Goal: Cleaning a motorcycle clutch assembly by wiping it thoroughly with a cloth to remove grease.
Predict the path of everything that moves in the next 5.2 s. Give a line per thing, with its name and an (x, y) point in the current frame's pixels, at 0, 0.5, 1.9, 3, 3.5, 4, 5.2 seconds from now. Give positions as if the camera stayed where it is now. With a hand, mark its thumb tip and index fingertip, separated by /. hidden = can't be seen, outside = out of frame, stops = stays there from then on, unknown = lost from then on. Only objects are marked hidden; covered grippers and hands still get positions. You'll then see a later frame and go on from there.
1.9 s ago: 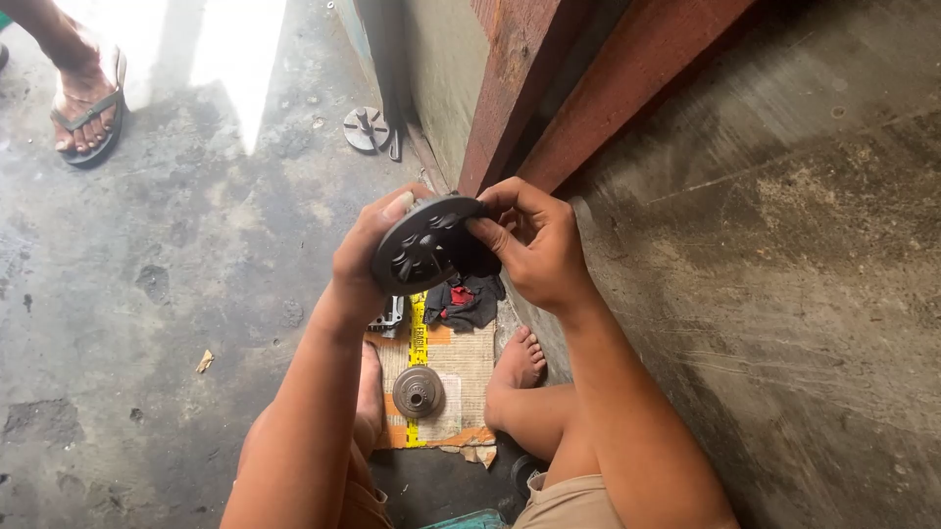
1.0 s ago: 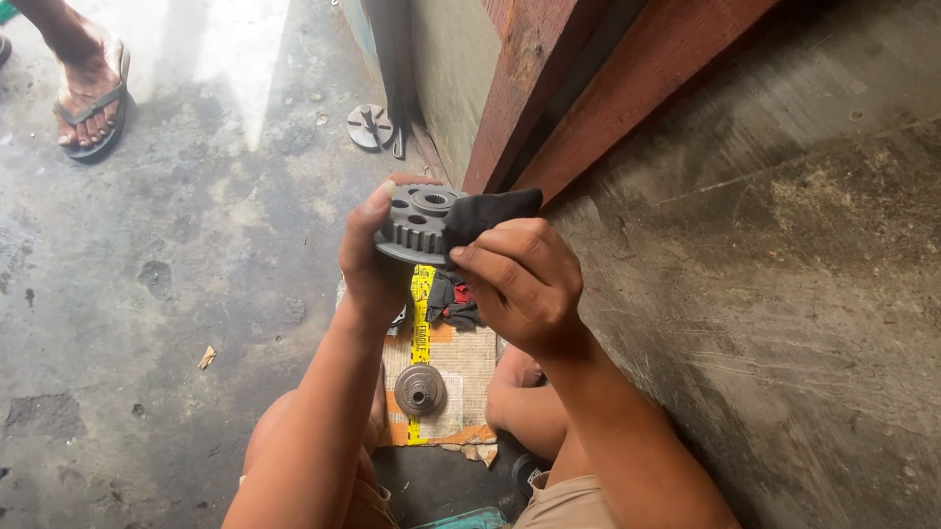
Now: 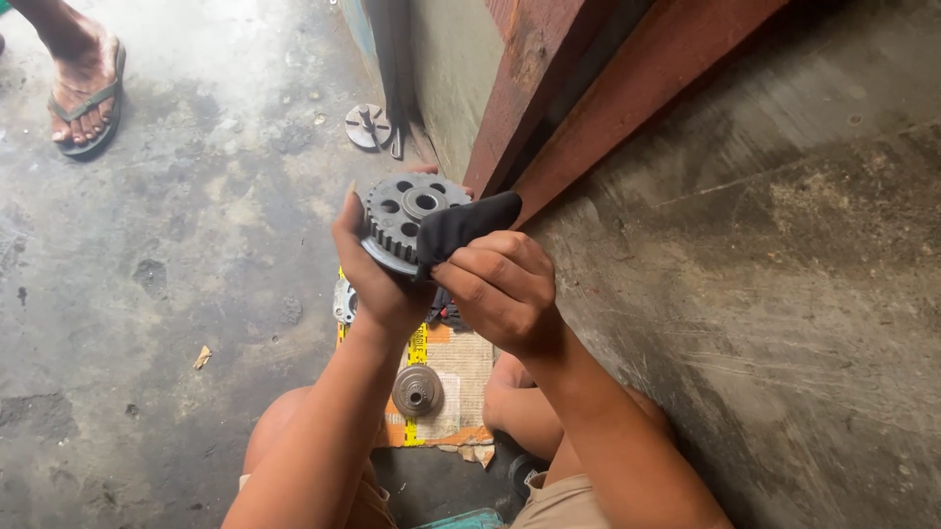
grey toothed metal clutch hub: (413, 220) (400, 227) (428, 227) (434, 229) (440, 247) (433, 223) (444, 245)
small black wiping cloth: (463, 225) (457, 217) (490, 255) (489, 259) (484, 264) (484, 258) (489, 265)
left hand: (345, 200)/(429, 166) (321, 197)/(417, 149) (381, 179)/(384, 208) (392, 166)/(428, 171) (418, 186)/(446, 193) (408, 169)/(418, 164) (434, 200)/(441, 189)
right hand: (446, 260)/(430, 272) (460, 253)/(464, 249) (484, 215)/(470, 223) (487, 215)/(473, 218) (478, 226)/(464, 224) (486, 213)/(473, 216) (484, 225)/(473, 231)

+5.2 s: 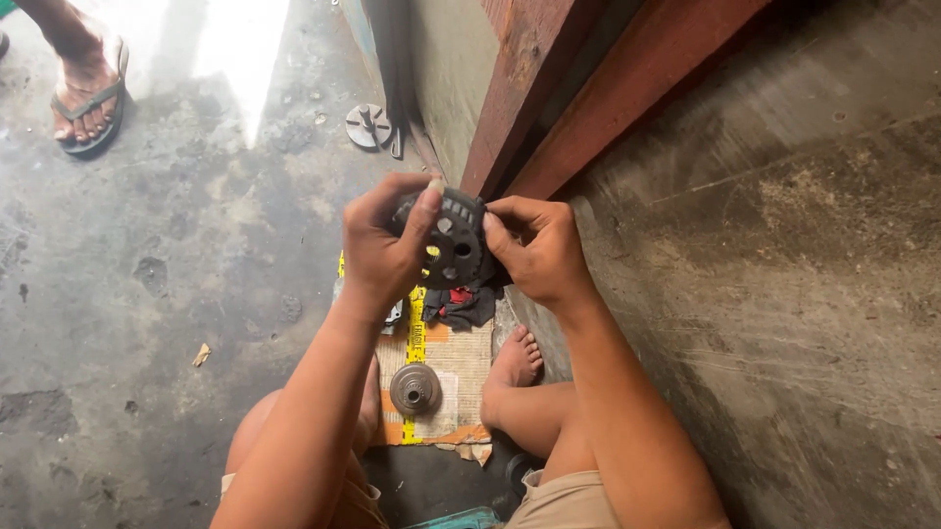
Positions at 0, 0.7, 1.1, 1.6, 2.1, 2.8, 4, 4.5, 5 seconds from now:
grey toothed metal clutch hub: (444, 240) (435, 218) (445, 238) (443, 215) (437, 226) (438, 243) (436, 239) (436, 242) (448, 257)
small black wiping cloth: (490, 260) (480, 235) (486, 259) (493, 235) (487, 261) (490, 265) (481, 264) (477, 265) (465, 221)
left hand: (435, 194)/(442, 184) (392, 174)/(410, 185) (424, 188)/(439, 187) (402, 173)/(399, 163) (417, 181)/(422, 170) (417, 177)/(429, 168) (418, 186)/(428, 177) (419, 188)/(428, 177) (440, 200)/(448, 197)
right hand: (485, 220)/(473, 226) (483, 203)/(467, 204) (481, 220)/(470, 222) (496, 198)/(472, 203) (485, 218)/(473, 222) (478, 225)/(468, 226) (474, 226)/(465, 227) (471, 224)/(462, 225) (472, 202)/(451, 197)

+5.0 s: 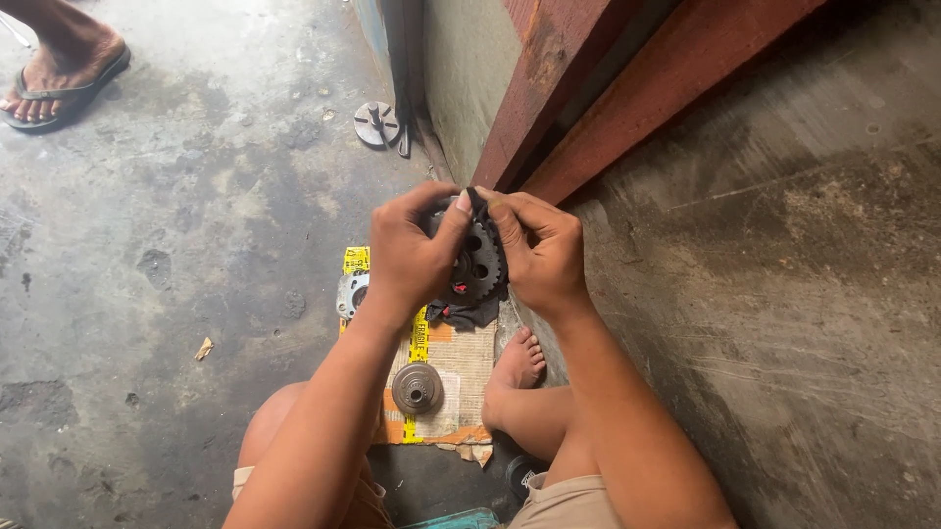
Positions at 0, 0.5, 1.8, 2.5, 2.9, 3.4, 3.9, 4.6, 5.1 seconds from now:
grey toothed metal clutch hub: (466, 256) (463, 250) (459, 226) (463, 236) (455, 223) (474, 262) (465, 222) (479, 258) (458, 218)
small black wiping cloth: (485, 220) (491, 254) (494, 245) (494, 242) (490, 246) (500, 274) (495, 208) (504, 268) (487, 229)
left hand: (462, 199)/(468, 197) (450, 194)/(474, 201) (457, 179)/(438, 172) (461, 178)/(448, 156) (430, 171)/(438, 174) (496, 226)/(493, 217) (434, 172)/(447, 182) (493, 218)/(494, 201) (431, 166)/(439, 179)
right hand: (494, 203)/(472, 196) (495, 234)/(479, 223) (493, 220)/(485, 227) (496, 220)/(486, 222) (490, 223)/(486, 226) (499, 235)/(487, 237) (499, 211)/(494, 207) (504, 231)/(487, 231) (492, 213)/(485, 215)

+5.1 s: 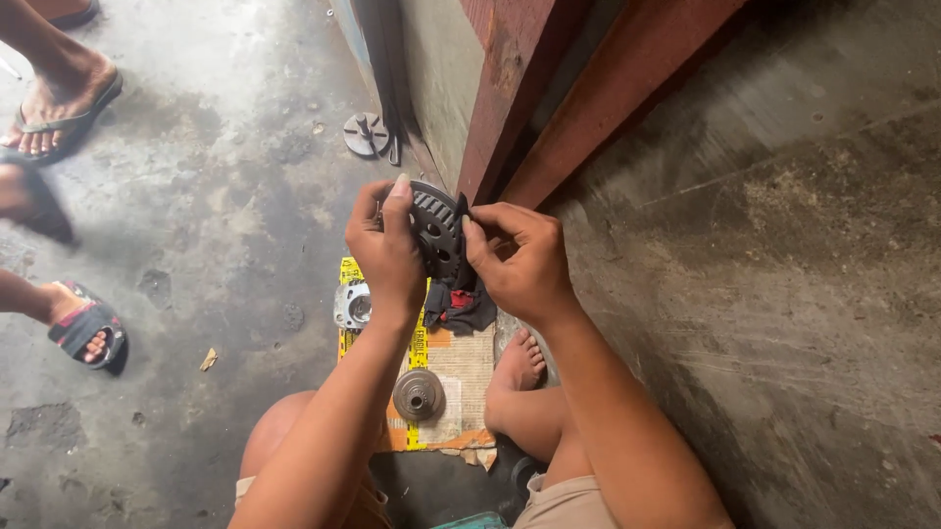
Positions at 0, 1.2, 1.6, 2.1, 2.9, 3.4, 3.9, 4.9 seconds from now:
grey toothed metal clutch hub: (434, 231) (453, 262) (453, 264) (439, 235) (462, 258) (457, 262) (448, 226) (443, 228)
small black wiping cloth: (463, 240) (484, 277) (481, 276) (467, 238) (491, 276) (487, 278) (473, 200) (468, 201)
left hand: (403, 181)/(413, 193) (452, 213)/(456, 201) (461, 227)/(459, 211) (420, 184)/(419, 192) (446, 206)/(466, 206) (451, 211)/(468, 195) (434, 174)/(403, 171) (425, 186)/(410, 163)
right hand: (467, 224)/(461, 226) (481, 231)/(465, 232) (474, 241)/(453, 238) (472, 218)/(461, 215) (477, 216)/(458, 217) (476, 231)/(458, 220) (482, 206)/(465, 193) (478, 207)/(462, 191)

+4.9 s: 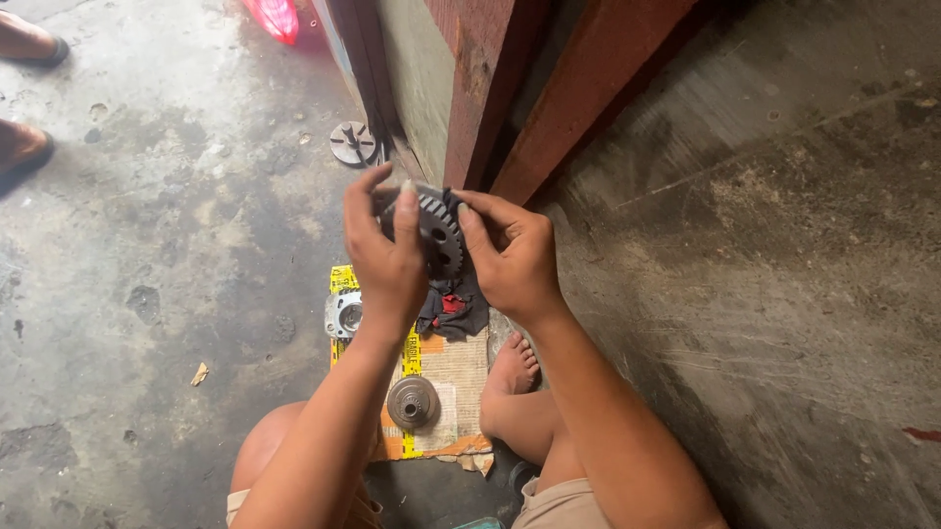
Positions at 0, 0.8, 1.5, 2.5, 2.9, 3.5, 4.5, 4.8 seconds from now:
grey toothed metal clutch hub: (429, 232) (444, 263) (447, 260) (446, 255) (428, 223) (434, 238) (436, 242) (427, 219)
small black wiping cloth: (453, 206) (457, 230) (456, 227) (452, 218) (458, 200) (456, 205) stops
left hand: (409, 191)/(395, 169) (438, 225)/(451, 204) (439, 208)/(450, 213) (426, 199)/(445, 215) (384, 182)/(412, 194) (396, 180)/(405, 168) (415, 178)/(412, 177) (403, 176)/(415, 191)
right hand: (462, 211)/(446, 196) (462, 228)/(447, 220) (465, 226)/(450, 215) (459, 222)/(447, 205) (465, 208)/(456, 190) (468, 211)/(453, 196) (462, 210)/(439, 201) (451, 221)/(442, 199)

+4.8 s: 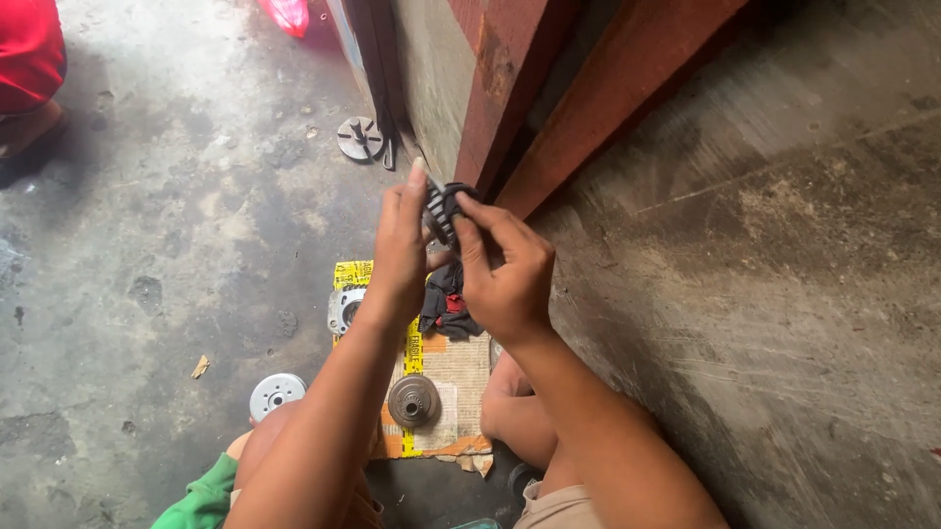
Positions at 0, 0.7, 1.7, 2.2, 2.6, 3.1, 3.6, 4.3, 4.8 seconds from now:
grey toothed metal clutch hub: (438, 215) (423, 217) (416, 215) (426, 228) (405, 210) (393, 210) (437, 222) (449, 216) (448, 216)
small black wiping cloth: (463, 201) (441, 188) (426, 217) (446, 223) (418, 222) (429, 225) (492, 219) (512, 210) (512, 210)
left hand: (416, 171)/(425, 186) (392, 193)/(435, 177) (363, 178)/(426, 150) (385, 183)/(432, 163) (355, 174)/(408, 158) (348, 170)/(380, 159) (394, 170)/(423, 191) (396, 172)/(421, 202) (399, 169)/(424, 210)
right hand: (464, 218)/(455, 195) (427, 249)/(431, 185) (430, 249)/(423, 216) (466, 235)/(448, 202) (418, 254)/(413, 220) (419, 251)/(425, 226) (481, 204)/(480, 219) (508, 190)/(496, 215) (510, 191)/(498, 215)

